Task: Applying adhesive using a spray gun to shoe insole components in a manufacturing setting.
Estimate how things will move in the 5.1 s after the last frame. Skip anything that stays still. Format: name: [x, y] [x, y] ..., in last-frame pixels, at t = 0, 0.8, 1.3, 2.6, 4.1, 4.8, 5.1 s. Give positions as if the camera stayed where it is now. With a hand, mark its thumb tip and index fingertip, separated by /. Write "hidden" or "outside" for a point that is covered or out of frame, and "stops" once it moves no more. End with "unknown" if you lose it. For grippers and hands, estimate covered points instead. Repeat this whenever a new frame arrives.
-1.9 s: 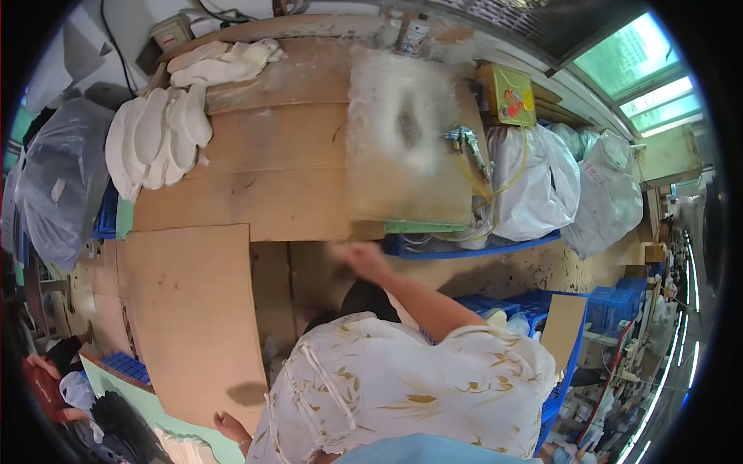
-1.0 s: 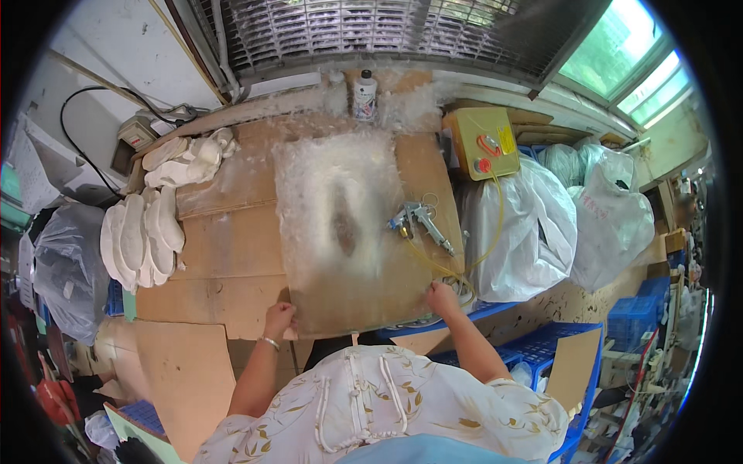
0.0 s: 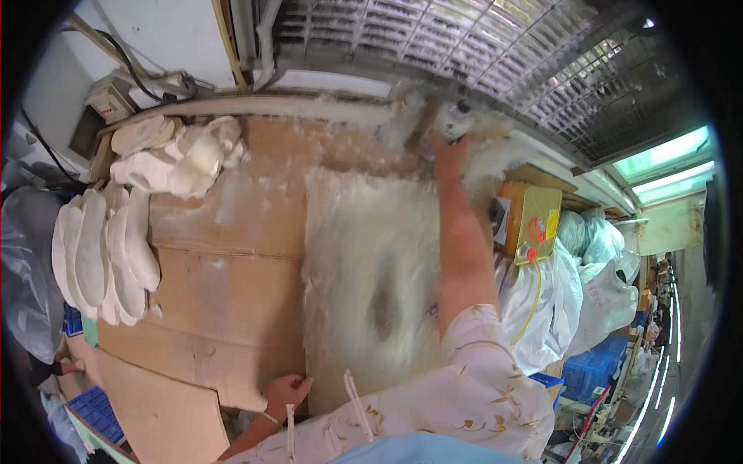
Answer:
white bottle with black cap: [453, 122] [489, 323] [445, 323] [458, 297] [421, 128] stops
left hand: [309, 383]/[301, 386] [298, 374]/[290, 371] [283, 409]/[277, 404] [290, 383]/[285, 374] [355, 362]/[362, 334] [405, 325]/[409, 296] [366, 283]/[367, 255]
right hand: [431, 133]/[454, 129] [495, 311]/[488, 299] [448, 318]/[440, 307] [464, 292]/[459, 283] [468, 275]/[466, 270] [420, 379]/[436, 363] unknown

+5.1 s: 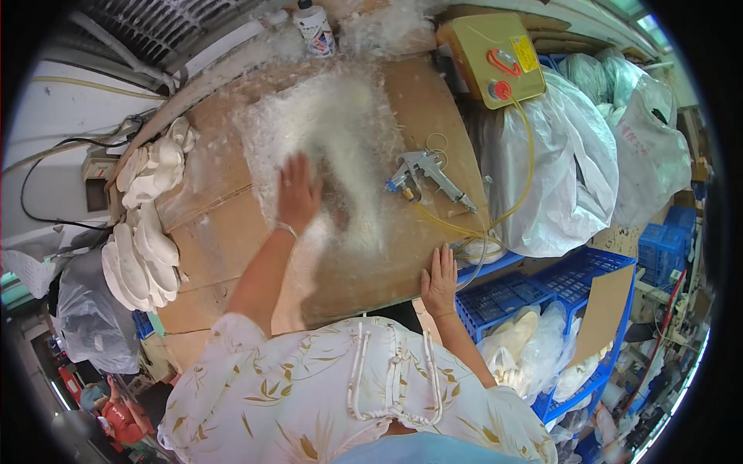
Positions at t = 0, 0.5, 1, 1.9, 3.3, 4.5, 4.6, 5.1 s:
metal spray gun with blue nozzle: [426, 172] [426, 172] [426, 172] [426, 172] [442, 226] [444, 269] [456, 262] [450, 220]
white shoe insole: hidden hidden hidden hidden hidden [202, 115] [238, 89] [333, 174]
left hand: [320, 183]/[307, 158] [343, 210]/[340, 186] [335, 193]/[345, 191] [341, 175]/[332, 149] [194, 271]/[197, 270] [155, 166]/[159, 167] [197, 167]/[201, 167] [333, 243]/[335, 239]

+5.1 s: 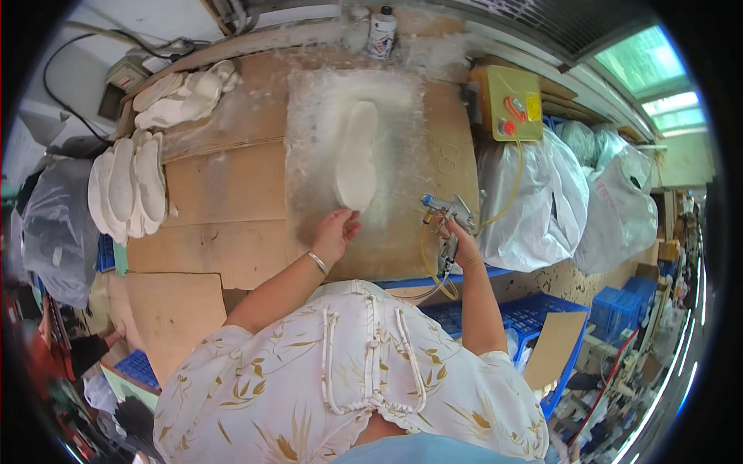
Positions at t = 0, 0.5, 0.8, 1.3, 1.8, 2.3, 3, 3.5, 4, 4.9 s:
glue-coated spray board: [354, 176] [349, 177] [322, 184] stops
metal spray gun with blue nozzle: [450, 215] [446, 210] [414, 220] [494, 270] [452, 296] [380, 248] [361, 277] [365, 281] [358, 261] [354, 186]
white shoe insole: [356, 155] [353, 161] [320, 170] [324, 167] [326, 171] [327, 185] stops
left hand: [344, 211]/[346, 209] [285, 225]/[279, 223] [264, 239]/[258, 235] [311, 221]/[314, 224] [317, 225]/[319, 227] [323, 239]/[326, 242] stops
right hand: [452, 220]/[443, 215] [448, 216]/[436, 211] [417, 226]/[410, 221] [492, 283]/[488, 280] [453, 307]/[451, 297] [384, 268]/[383, 261] [367, 291]/[375, 282] [373, 293]/[384, 286] [365, 274]/[379, 270] [353, 200]/[364, 202]

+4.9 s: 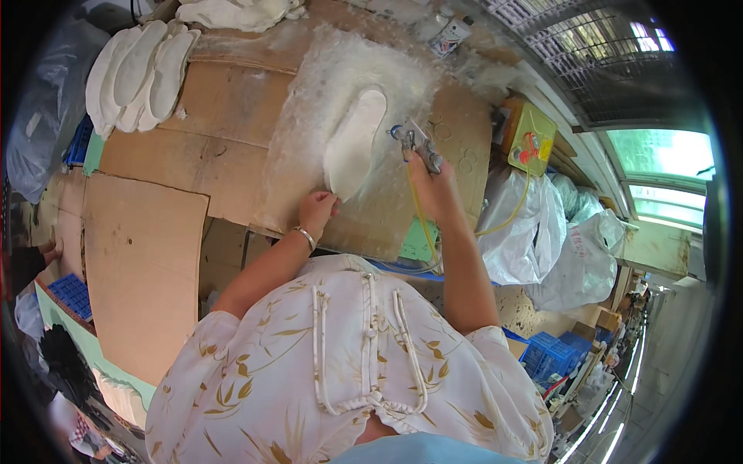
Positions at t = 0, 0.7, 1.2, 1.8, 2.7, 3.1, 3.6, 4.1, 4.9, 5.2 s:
metal spray gun with blue nozzle: [418, 145] [427, 137] [418, 173] [427, 185] [442, 238] [410, 232] [389, 223] [406, 198] [433, 144] [424, 156]
white shoe insole: [354, 143] [354, 144] [353, 144] [289, 159] [406, 120] [370, 142] [365, 141] stops
left hand: [334, 197]/[336, 199] [334, 196]/[335, 199] [334, 196]/[335, 198] [327, 196]/[329, 198] [360, 148]/[357, 149] [332, 185]/[331, 188] stops
right hand: [411, 158]/[414, 165] [424, 150]/[427, 162] [415, 189]/[420, 193] [425, 204]/[417, 211] [436, 253]/[429, 254] [408, 250]/[410, 244] [386, 237]/[394, 238] [400, 209]/[408, 218] [424, 155]/[428, 170] [416, 168]/[422, 180]

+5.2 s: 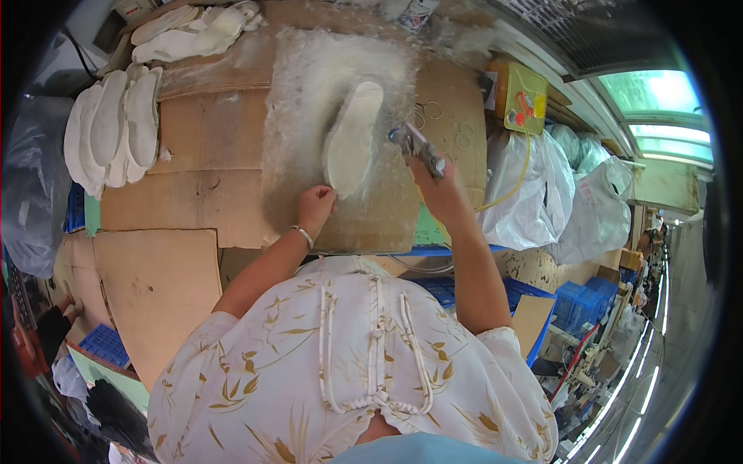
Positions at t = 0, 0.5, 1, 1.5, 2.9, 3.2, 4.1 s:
metal spray gun with blue nozzle: [418, 147] [449, 168] [394, 196] [304, 242] [385, 214] [495, 165] [435, 87]
white shoe insole: [352, 139] [357, 135] [178, 229] [109, 375] [176, 398] [168, 397] [168, 397]
left hand: [334, 192]/[335, 194] [340, 179]/[341, 180] [161, 249]/[164, 246] [128, 394]/[126, 391] [208, 407]/[206, 405] [169, 332]/[160, 331] [204, 274]/[197, 265]
right hand: [412, 162]/[420, 171] [438, 189]/[438, 190] [400, 212]/[393, 213] [310, 254]/[314, 250] [379, 230]/[381, 227] [483, 174]/[474, 177] [428, 91]/[425, 105]

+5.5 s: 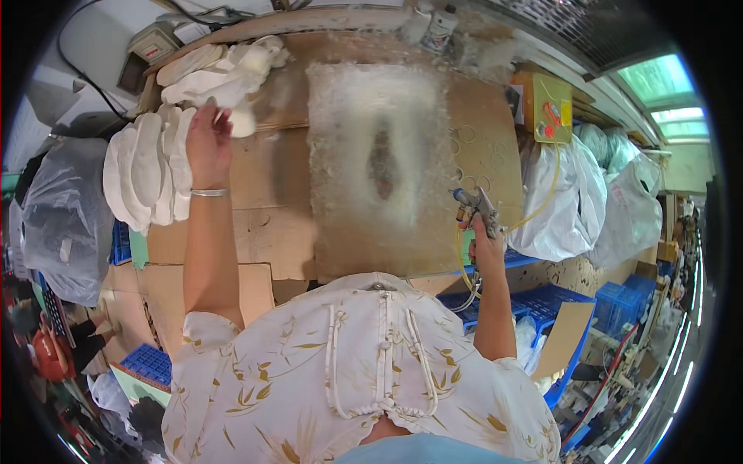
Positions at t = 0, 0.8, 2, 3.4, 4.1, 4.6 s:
metal spray gun with blue nozzle: [477, 210] [498, 243] [431, 189] [438, 172] [433, 226] [426, 206]
white shoe insole: [232, 110] [380, 164] stops
left hand: [211, 110]/[212, 111] [375, 213]/[374, 214] stops
right hand: [479, 217]/[470, 226] [494, 260]/[491, 253] [429, 206]/[436, 209] [437, 186]/[445, 195] [432, 240]/[443, 241] [423, 221]/[433, 221]

